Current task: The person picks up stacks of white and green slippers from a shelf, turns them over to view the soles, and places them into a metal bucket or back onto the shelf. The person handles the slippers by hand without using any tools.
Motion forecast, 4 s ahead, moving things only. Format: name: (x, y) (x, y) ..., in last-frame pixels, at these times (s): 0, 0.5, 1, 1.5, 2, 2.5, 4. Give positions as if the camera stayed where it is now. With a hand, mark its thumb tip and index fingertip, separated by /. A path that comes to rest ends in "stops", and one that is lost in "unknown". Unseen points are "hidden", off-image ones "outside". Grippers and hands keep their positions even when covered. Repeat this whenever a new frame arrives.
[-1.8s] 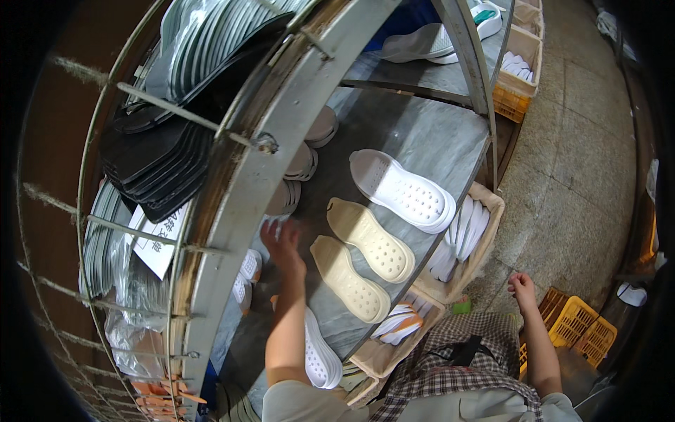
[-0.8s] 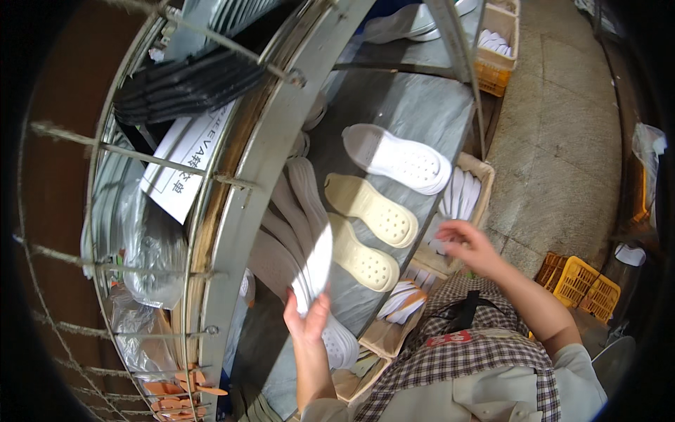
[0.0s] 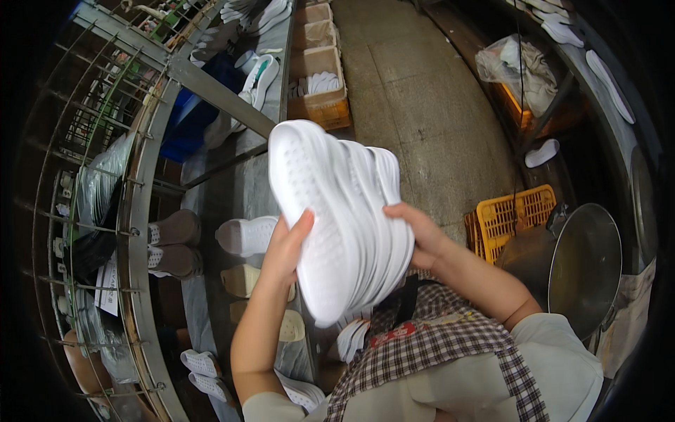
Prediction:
large stack of white slipper soles with grey-green treads: (340, 222) (372, 217) (368, 223) (363, 223) (362, 208) (352, 175) (349, 222)
left hand: (309, 214)/(311, 203) (343, 191)/(358, 204) (343, 193)/(362, 203) unknown
right hand: (384, 211)/(366, 206) (414, 208)/(387, 220) (412, 212)/(385, 222) (410, 209)/(383, 222) (404, 201)/(387, 201) (409, 195)/(401, 181) (405, 223)/(401, 200)

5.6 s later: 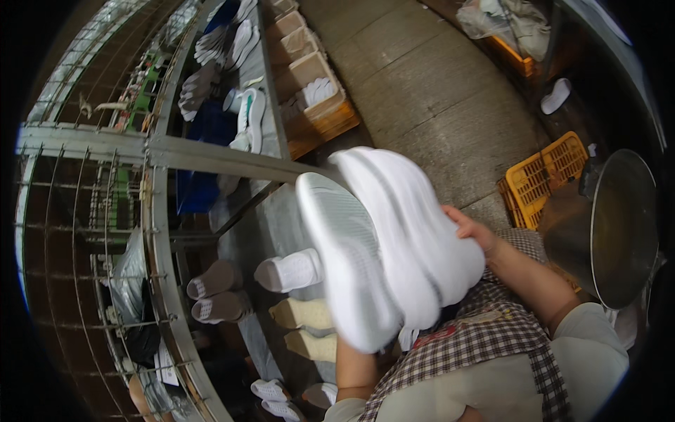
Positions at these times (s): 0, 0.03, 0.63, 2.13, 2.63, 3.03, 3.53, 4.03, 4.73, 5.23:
large stack of white slipper soles with grey-green treads: (388, 248) (397, 245) (487, 212) (617, 237) (623, 241) (642, 233) (607, 116) (436, 180) (421, 204) (454, 219)
small stack of white perforated slipper soles: (289, 271) (289, 271) (289, 271) (289, 271) (289, 271) (289, 271) (289, 271) (289, 271) (311, 265) (424, 224)
left hand: (347, 251)/(357, 232) (350, 247)/(357, 231) (411, 221)/(429, 190) (607, 231)/(611, 210) (616, 232)/(620, 210) (634, 232)/(638, 205) (641, 111)/(618, 81) (311, 261)/(284, 261) (309, 282)/(309, 271) (400, 242)/(386, 218)
right hand: (461, 231)/(428, 212) (459, 233)/(427, 212) (532, 243)/(524, 188) (616, 244)/(628, 247) (623, 243)/(633, 249) (644, 243)/(657, 236) (613, 117)/(579, 104) (453, 182)/(416, 186) (445, 198)/(414, 196) (463, 210)/(429, 205)

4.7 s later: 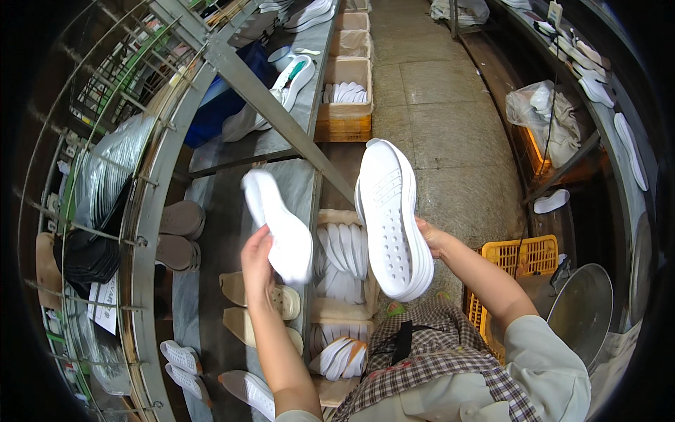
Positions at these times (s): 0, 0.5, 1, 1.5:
large stack of white slipper soles with grey-green treads: (392, 219) (414, 243) (404, 278) (322, 272)
small stack of white perforated slipper soles: (278, 226) (389, 235) (395, 274) (333, 269)
left hand: (271, 239)/(274, 230) (364, 239)/(361, 216) (365, 264)/(376, 261) (296, 274)/(283, 277)
right hand: (416, 222)/(388, 213) (425, 238)/(395, 226) (416, 255)/(416, 247) (342, 269)/(346, 254)

